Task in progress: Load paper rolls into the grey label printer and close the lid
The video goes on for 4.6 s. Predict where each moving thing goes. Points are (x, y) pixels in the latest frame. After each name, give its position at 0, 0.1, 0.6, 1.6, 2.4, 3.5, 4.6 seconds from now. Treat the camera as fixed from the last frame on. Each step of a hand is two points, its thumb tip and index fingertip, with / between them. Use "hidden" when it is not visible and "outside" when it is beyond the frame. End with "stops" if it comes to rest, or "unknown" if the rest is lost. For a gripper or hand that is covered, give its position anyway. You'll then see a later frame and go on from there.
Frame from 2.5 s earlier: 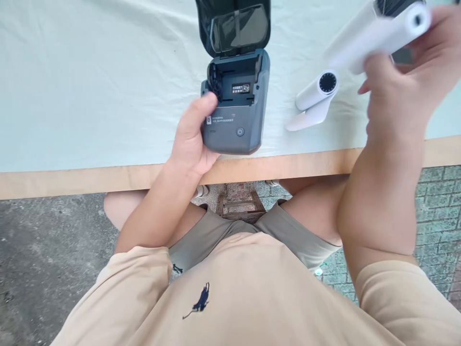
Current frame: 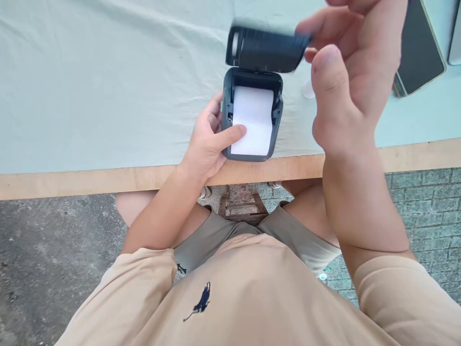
paper roll with wide black core: (254, 104) (253, 136) (252, 142) (260, 105) hidden (313, 124) (313, 124)
paper roll with narrow core: (308, 90) (308, 90) (308, 90) (308, 90) (308, 90) (427, 38) (247, 96)
left hand: (250, 126)/(239, 97) (247, 126)/(240, 103) (230, 94)/(246, 102) (223, 90)/(239, 103) (211, 86)/(233, 95) (213, 82)/(234, 93) (230, 94)/(239, 97)
right hand: (315, 54)/(313, 5) (287, 81)/(283, 66) (253, 110)/(265, 74) (281, 76)/(273, 86) unknown

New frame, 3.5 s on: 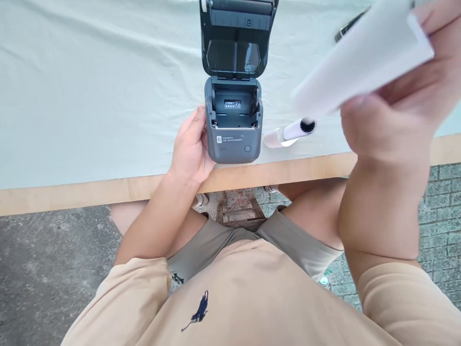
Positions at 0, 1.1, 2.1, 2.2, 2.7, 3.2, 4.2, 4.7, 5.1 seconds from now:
grey label printer: (234, 115) (231, 116) (238, 124) (238, 124) (240, 123) (241, 118) (235, 117) stops
paper roll with wide black core: (297, 130) (297, 130) (297, 130) (297, 130) (297, 130) (297, 130) (297, 130) (297, 130) (301, 120)
paper roll with narrow core: (367, 62) (229, 110) (237, 147) (236, 147) (236, 150) (242, 108) (388, 37) (324, 92) (324, 92)
left hand: (200, 98)/(220, 107) (214, 109)/(225, 110) (216, 107)/(233, 112) (213, 104)/(232, 112) (208, 104)/(225, 109) (209, 104)/(223, 109) (202, 103)/(220, 103) stops
right hand: (332, 105)/(356, 57) (242, 137)/(245, 143) (245, 124)/(242, 98) (245, 123)/(241, 98) (250, 143)/(236, 92) (294, 61)/(279, 77) (350, 73)/(362, 42) (309, 140)/(332, 116) (288, 139)/(297, 113)

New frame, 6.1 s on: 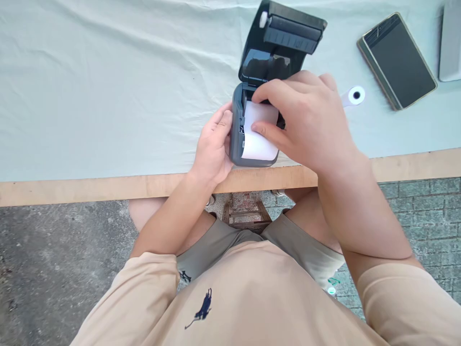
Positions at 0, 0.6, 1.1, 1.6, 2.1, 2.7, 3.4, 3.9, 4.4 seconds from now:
paper roll with wide black core: (261, 117) (263, 119) (260, 147) (259, 149) (264, 115) (281, 114) (338, 137) stops
left hand: (227, 103)/(242, 107) (263, 135)/(249, 109) (249, 113)/(254, 111) (231, 105)/(245, 114) (229, 107)/(243, 113) (236, 108)/(248, 112) (227, 107)/(244, 112) (224, 106)/(242, 111) (229, 108)/(244, 112)
right hand: (256, 123)/(257, 111) (293, 96)/(305, 30) (269, 124)/(272, 88) (266, 142)/(268, 80) (353, 26)/(330, 49) (286, 128)/(272, 117) (326, 152)/(340, 136) (328, 122)/(332, 97) (303, 197)/(293, 163)

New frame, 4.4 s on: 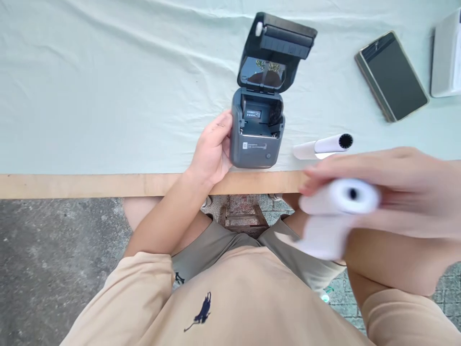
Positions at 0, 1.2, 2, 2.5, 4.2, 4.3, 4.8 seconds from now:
paper roll with narrow core: hidden (260, 122) (251, 154) (253, 153) hidden (363, 85) (351, 103)
left hand: (228, 111)/(243, 116) (257, 137)/(244, 108) (241, 117)/(248, 118) (225, 109)/(241, 117) (227, 109)/(242, 114) (225, 108)/(241, 114) (226, 104)/(245, 110)
right hand: (297, 201)/(288, 168) (275, 128)/(278, 127) (256, 127)/(253, 101) (258, 145)/(247, 96) unknown

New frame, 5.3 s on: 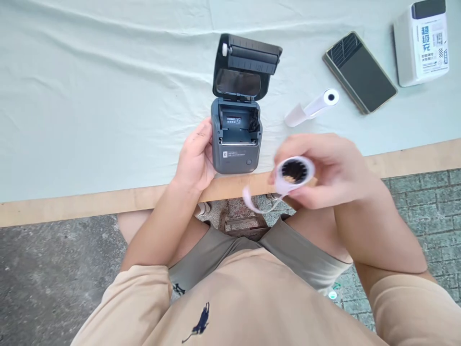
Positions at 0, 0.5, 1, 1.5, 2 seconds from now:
paper roll with wide black core: (292, 175) (244, 128) (235, 129) (240, 129) (241, 162)
left hand: (209, 117)/(224, 122) (211, 118)/(224, 123) (206, 121)/(215, 113) (244, 150)/(203, 99) (231, 144)/(209, 106)
right hand: (283, 179)/(281, 168) (252, 131)/(243, 125) (239, 154)/(240, 154) (260, 102)/(268, 52) (241, 136)/(243, 103)

